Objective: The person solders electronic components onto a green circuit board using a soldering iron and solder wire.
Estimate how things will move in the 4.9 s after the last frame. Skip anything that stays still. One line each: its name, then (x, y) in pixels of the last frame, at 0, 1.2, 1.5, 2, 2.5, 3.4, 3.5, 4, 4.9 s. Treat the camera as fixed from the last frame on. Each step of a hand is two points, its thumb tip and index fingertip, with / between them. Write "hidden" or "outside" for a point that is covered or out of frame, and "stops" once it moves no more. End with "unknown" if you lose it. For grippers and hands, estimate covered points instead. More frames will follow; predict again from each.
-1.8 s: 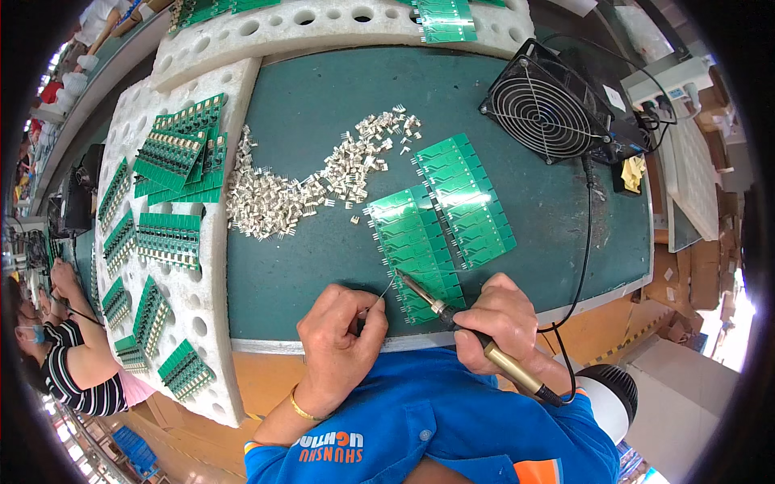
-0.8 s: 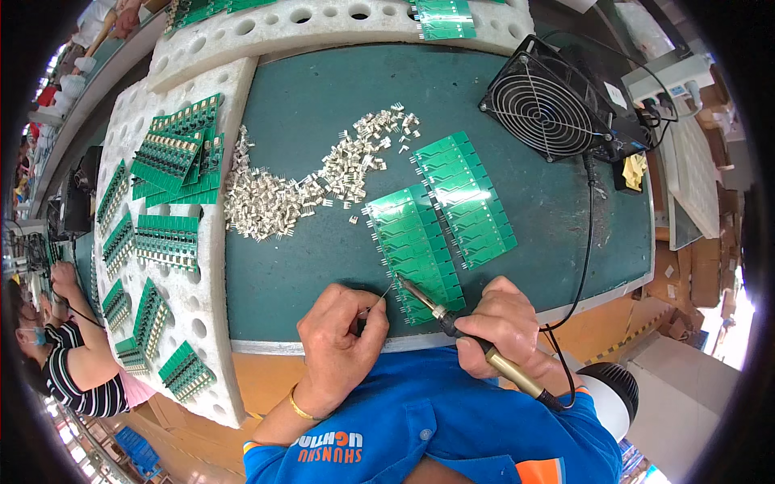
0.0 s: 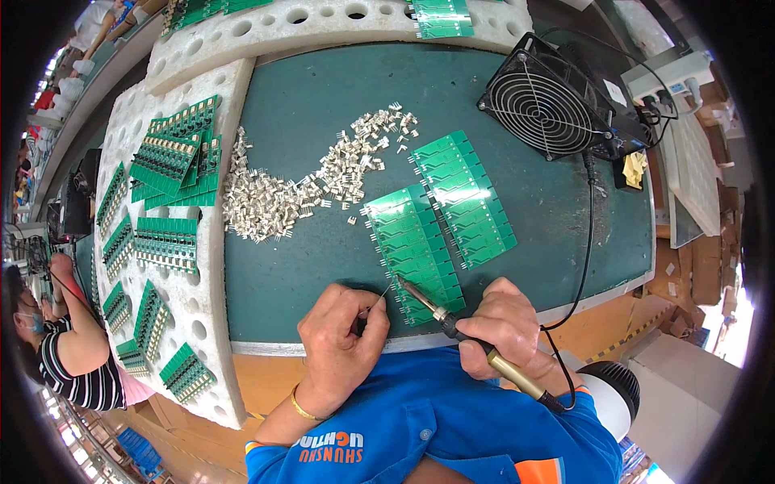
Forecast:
soldering iron: (476, 340) (487, 313) (497, 325) (491, 336) (488, 336) (486, 336) (486, 337) (482, 345) (481, 354)
right hand: (449, 341)/(460, 324) (476, 360)/(472, 302) (496, 353)/(478, 307) (477, 332)/(481, 321) (472, 323)/(475, 318) (472, 323)/(476, 318) (471, 324)/(476, 319) (467, 334)/(472, 328) (460, 353)/(470, 336)

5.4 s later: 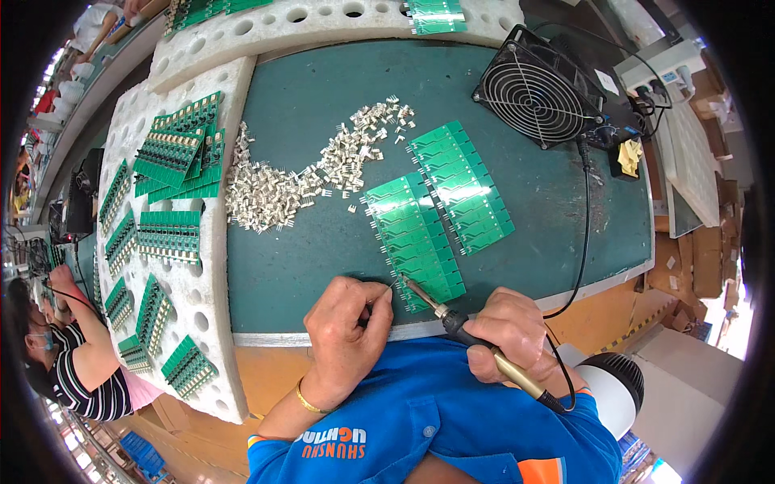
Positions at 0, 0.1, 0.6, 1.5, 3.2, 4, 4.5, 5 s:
soldering iron: (481, 345) (481, 346) (489, 324) (491, 337) (491, 336) (491, 340) (488, 349) (495, 348)
solder wire: (391, 286) (390, 287) (371, 287) (388, 294) (394, 294) (397, 295) (397, 294) (384, 296)
left hand: (384, 293)/(383, 293) (383, 292)/(382, 295) (367, 294)/(359, 299) (385, 300)/(381, 301) (387, 302)/(385, 299) (389, 303)/(388, 299) (389, 302)/(388, 299) (382, 300)/(377, 303)
right hand: (455, 353)/(468, 326) (458, 354)/(471, 326) (479, 370)/(481, 310) (473, 329)/(481, 317) (475, 324)/(481, 320) (473, 329)/(480, 324) (470, 336)/(477, 333) (479, 337)/(487, 332)

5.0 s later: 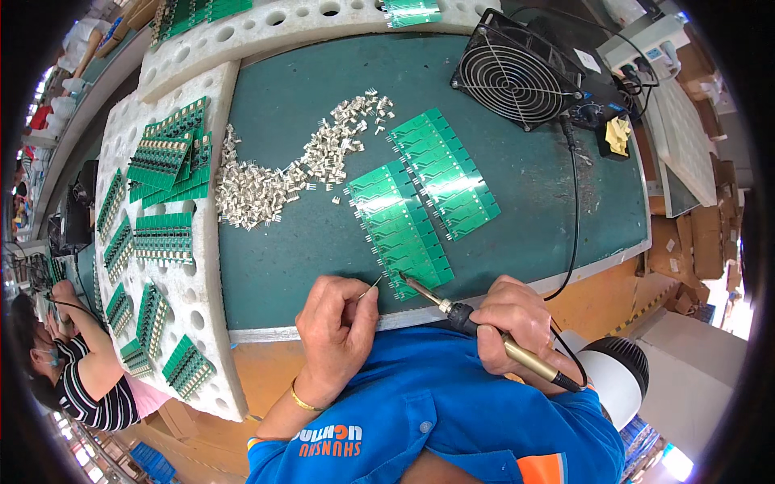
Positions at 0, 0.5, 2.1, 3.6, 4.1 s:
solder wire: (373, 286) (386, 292) stops

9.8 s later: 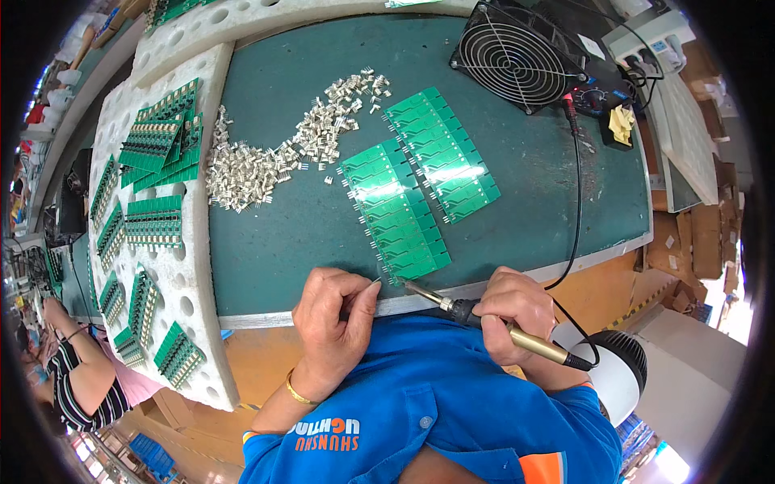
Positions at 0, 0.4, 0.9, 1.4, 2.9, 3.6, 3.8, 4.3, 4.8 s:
soldering iron: (494, 323) (496, 313) (501, 311) (504, 283) (454, 253) (442, 253) (443, 249) (455, 255) (477, 242)
solder wire: (378, 280) (377, 280) (377, 278) (378, 278) (346, 279) (344, 267) (341, 269) hidden hidden
green circuit board panel: (395, 209) (395, 209) (395, 209) (395, 209) (392, 213) (389, 212) (390, 211) (390, 208) (376, 182)
left hand: (374, 285)/(364, 289) (376, 283)/(363, 288) (377, 283)/(364, 286) (378, 284)/(365, 286) (360, 273)/(340, 281) (353, 267)/(350, 264) (349, 268)/(353, 264) (339, 261)/(354, 259) (324, 265)/(345, 241)
right hand: (473, 314)/(481, 309) (480, 304)/(482, 299) (482, 299)/(489, 295) (480, 285)/(486, 273) (434, 280)/(431, 268) (442, 278)/(420, 263) (442, 272)/(421, 261) (433, 261)/(428, 258) (430, 249)/(446, 240)

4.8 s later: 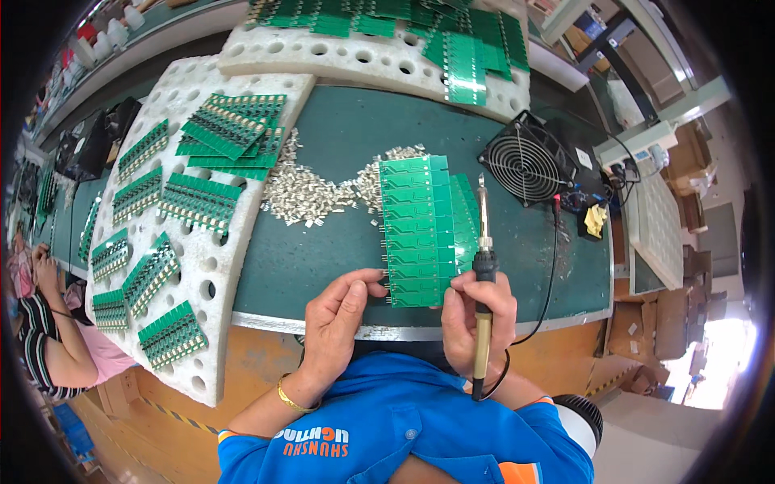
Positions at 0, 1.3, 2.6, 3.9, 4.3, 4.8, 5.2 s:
soldering iron: (484, 284) (434, 327) (422, 331) (476, 267) (479, 257) (473, 258) (472, 256)
green circuit board panel: (418, 231) (388, 255) (381, 261) (387, 270) stops
left hand: (360, 285)/(377, 272) (332, 287)/(342, 265) (334, 289)/(339, 267) (330, 288)/(341, 268) (331, 293)/(344, 276) stops
right hand: (446, 288)/(467, 277) (457, 365)/(431, 317) (417, 340)/(408, 324) (465, 296)/(463, 265) (446, 264)/(466, 244) (441, 262)/(458, 246) (440, 259)/(457, 245)

